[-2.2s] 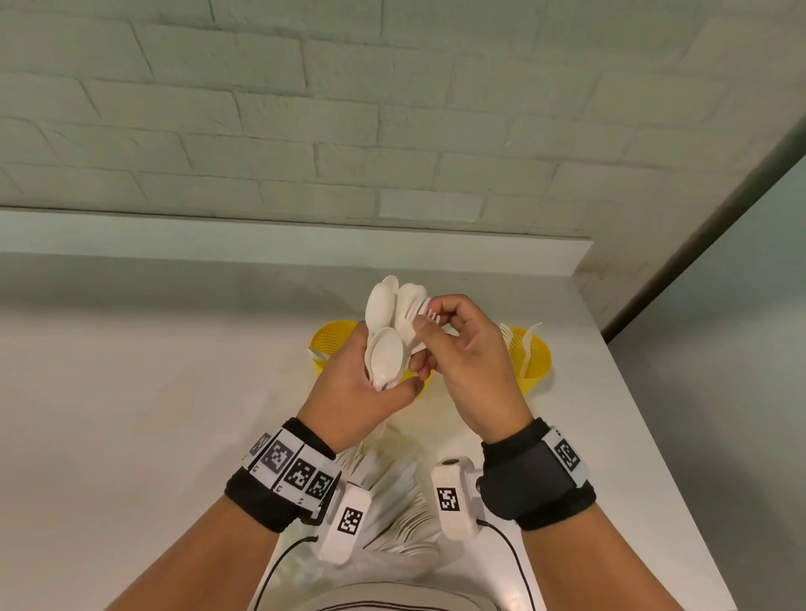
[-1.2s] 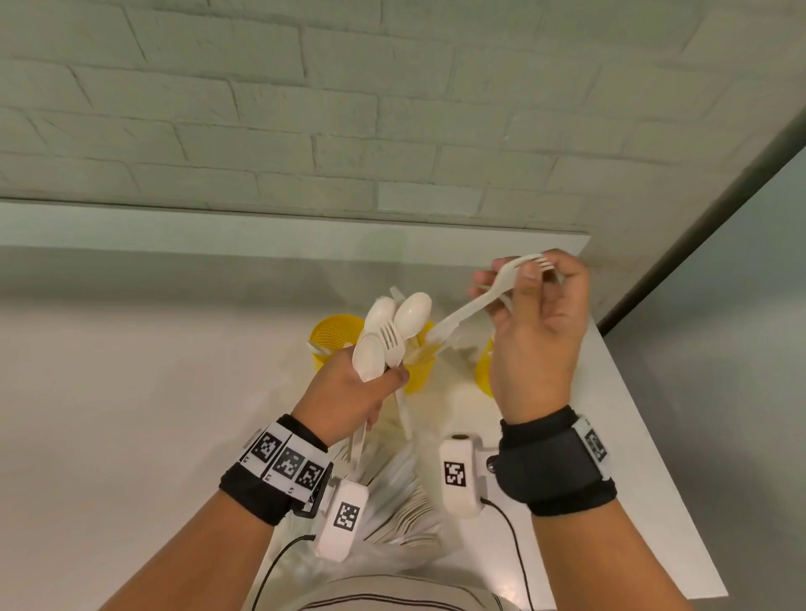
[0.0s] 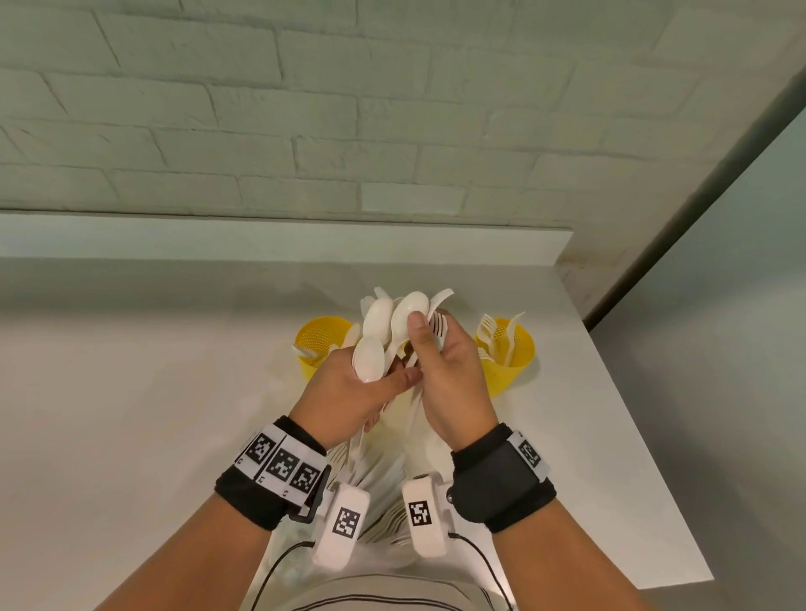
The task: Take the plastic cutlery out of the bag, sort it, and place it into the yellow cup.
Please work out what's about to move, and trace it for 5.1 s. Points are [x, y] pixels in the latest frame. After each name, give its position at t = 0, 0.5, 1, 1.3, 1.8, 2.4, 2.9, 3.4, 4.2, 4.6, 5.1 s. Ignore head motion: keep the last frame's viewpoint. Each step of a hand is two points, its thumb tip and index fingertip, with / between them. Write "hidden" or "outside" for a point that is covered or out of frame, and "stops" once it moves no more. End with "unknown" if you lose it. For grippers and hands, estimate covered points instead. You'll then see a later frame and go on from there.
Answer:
bunch of white plastic spoons: [377, 343] [373, 341] [390, 334] [404, 344] [414, 350] [412, 348] [408, 346] [418, 369] [388, 388] [402, 349] [371, 343]
pair of white plastic forks: [431, 340] [537, 294] [493, 343] stops
left hand: [414, 368]/[394, 393] [403, 356]/[403, 360] [432, 360]/[398, 367] [427, 369]/[419, 364] [428, 374]/[415, 340] [407, 376]/[400, 341] [418, 375]/[415, 357] [386, 332]/[408, 343] [386, 303]/[434, 346] [399, 381]/[401, 380] [382, 378]/[363, 357]
right hand: [414, 312]/[403, 319] [523, 286]/[525, 266] [503, 322]/[512, 289] [459, 318]/[429, 293] [410, 313]/[414, 297] [396, 306]/[408, 310] [408, 308]/[417, 298] [421, 322]/[429, 330] [393, 322]/[394, 329] [418, 300]/[424, 290] [379, 306]/[381, 309]

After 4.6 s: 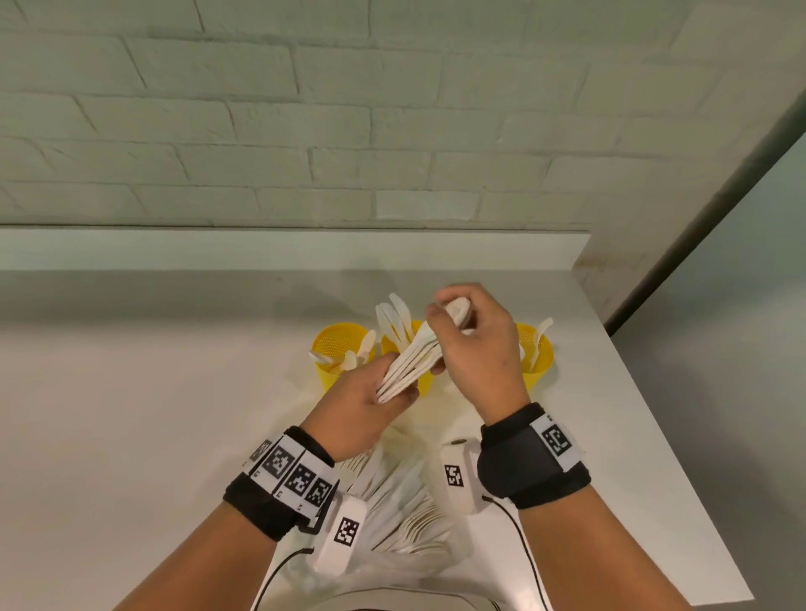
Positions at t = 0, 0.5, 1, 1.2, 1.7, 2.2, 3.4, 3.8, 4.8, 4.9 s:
bunch of white plastic spoons: [418, 355] [386, 349] [347, 333] [332, 345] [338, 355] stops
clear plastic bag of cutlery: [393, 509] [393, 509] [393, 509] [393, 509] [393, 509] [359, 528] [376, 529] [387, 531] [393, 528] [395, 527]
left hand: [415, 387]/[417, 386] [398, 384]/[379, 363] [348, 374]/[337, 377] [345, 375]/[335, 376] [374, 497]/[374, 498] [342, 497]/[328, 472] [355, 503]/[358, 442] [367, 495]/[347, 464] [402, 528]/[388, 483] [403, 533]/[387, 497]
right hand: [434, 306]/[439, 295] [394, 311]/[396, 315] [345, 306]/[348, 303] [320, 334]/[324, 317] [377, 396]/[358, 402] [397, 513]/[363, 480] [388, 522]/[384, 480] [403, 463]/[384, 434] [425, 500]/[409, 474] [420, 492]/[413, 476]

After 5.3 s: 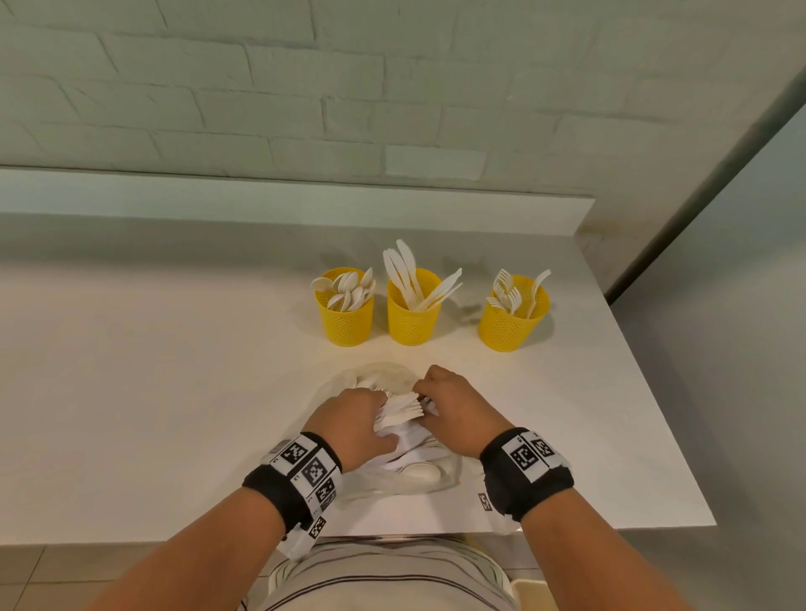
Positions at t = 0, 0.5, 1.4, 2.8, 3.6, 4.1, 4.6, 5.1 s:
stack of white plastic forks: [398, 409] [389, 407] [380, 250] [442, 202] [466, 147] [466, 166] [554, 72] [564, 218]
bunch of white plastic knives: hidden hidden [413, 287] [400, 274] [394, 275] [408, 294] [369, 283] [407, 288]
clear plastic bag of cutlery: [394, 438] [393, 444] [404, 413] stops
left hand: [398, 434]/[384, 419] [387, 425]/[382, 398] [436, 297]/[433, 288] [429, 308]/[429, 292] [426, 312]/[423, 298] [424, 326]/[424, 317] [390, 283]/[386, 294] [430, 286]/[425, 303]
right hand: [418, 416]/[414, 408] [433, 413]/[419, 399] [434, 293]/[386, 295] [431, 255]/[429, 235] [481, 215]/[484, 198] [456, 256]/[450, 262] [584, 202]/[576, 208] [535, 263]/[541, 262]

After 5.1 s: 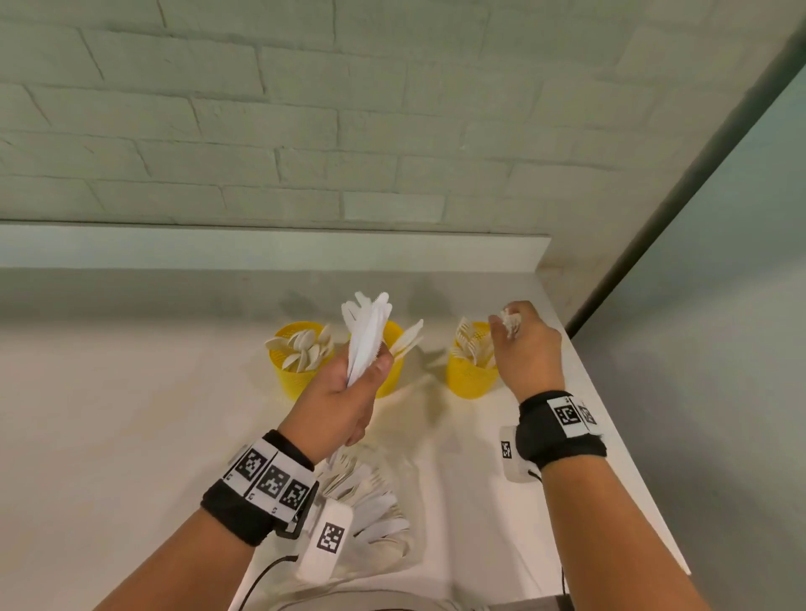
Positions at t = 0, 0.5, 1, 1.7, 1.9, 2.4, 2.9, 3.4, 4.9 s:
stack of white plastic forks: [504, 330] [481, 344] stops
bunch of white plastic knives: [363, 353] [363, 358] [384, 356] [398, 347] [401, 347] [464, 279] [402, 323] [393, 342] [393, 342]
clear plastic bag of cutlery: [361, 506] [361, 506] [361, 506] [361, 506] [361, 506] [361, 506] [361, 506] [361, 506] [342, 528]
left hand: [386, 353]/[383, 368] [382, 355]/[393, 364] [404, 391]/[402, 387] [355, 346]/[364, 358] [357, 345]/[366, 376] [363, 370]/[368, 352] [379, 372]/[385, 365] [379, 379]/[385, 360] [349, 587]/[336, 503]
right hand: [495, 314]/[501, 311] [484, 331]/[487, 319] [358, 333]/[370, 322] [395, 323]/[395, 333] [385, 325]/[383, 335] [464, 257]/[460, 282] [386, 308]/[402, 320] [384, 297]/[393, 282] [371, 505]/[372, 498]

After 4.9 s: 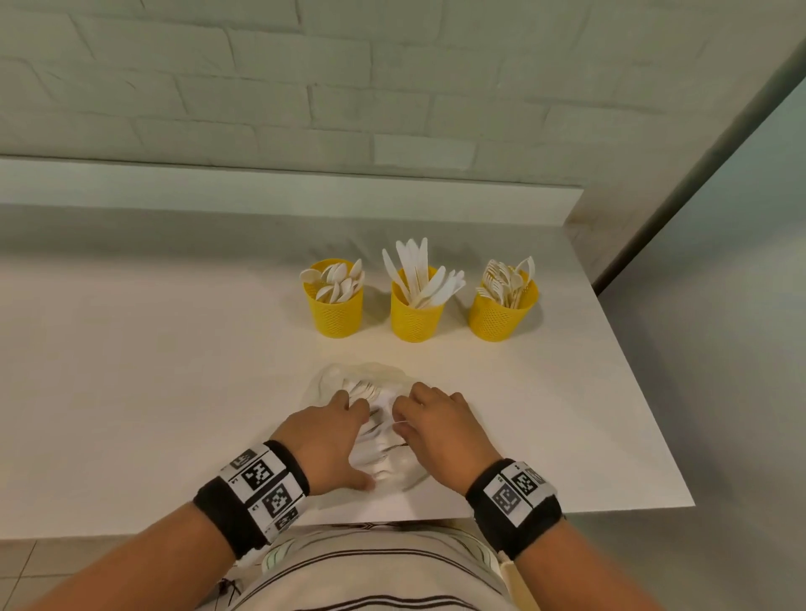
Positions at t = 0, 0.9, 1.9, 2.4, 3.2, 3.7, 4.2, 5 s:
bunch of mixed white plastic cutlery: hidden [380, 421] [393, 422] [393, 420] [383, 405] [380, 398] [352, 327] [450, 280]
clear plastic bag of cutlery: [374, 431] [369, 420] [367, 408] [366, 409] [365, 406] [364, 406] [383, 416] [375, 376]
left hand: [377, 486]/[365, 421] [373, 463]/[367, 413] [381, 453]/[372, 416] [382, 448]/[374, 432] [379, 433]/[366, 424] [384, 425]/[370, 423] [381, 339]/[376, 356] [486, 294]/[489, 276]
right hand: [397, 422]/[398, 417] [419, 432]/[417, 424] [422, 434]/[419, 427] [426, 436]/[424, 436] [422, 438]/[422, 432] [422, 434]/[422, 431] [428, 449]/[422, 450] [495, 285]/[444, 278]

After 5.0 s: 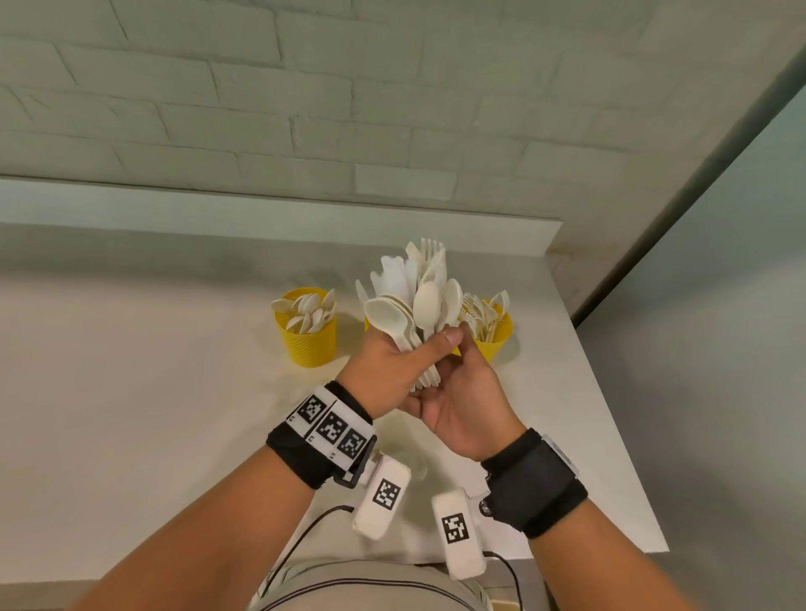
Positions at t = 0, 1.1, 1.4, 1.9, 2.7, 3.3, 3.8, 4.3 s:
bunch of mixed white plastic cutlery: [416, 317] [467, 327] [472, 327] [457, 314] [465, 329] [471, 346] [480, 354] [479, 358]
few white plastic knives: hidden [523, 297] [543, 287] [601, 292] [553, 297] [498, 311] [512, 314] [539, 306]
left hand: [450, 334]/[453, 316] [499, 348]/[492, 342] [497, 346]/[494, 340] [471, 330]/[468, 303] [472, 344]/[470, 316] [471, 360]/[471, 331] [477, 367]/[486, 346] [479, 372]/[481, 333]
right hand: [462, 323]/[410, 314] [529, 289]/[528, 283] [562, 260]/[565, 252] [650, 234]/[659, 224] [520, 289]/[519, 287] [518, 303]/[517, 304] [526, 294]/[531, 300] [541, 284]/[551, 298]

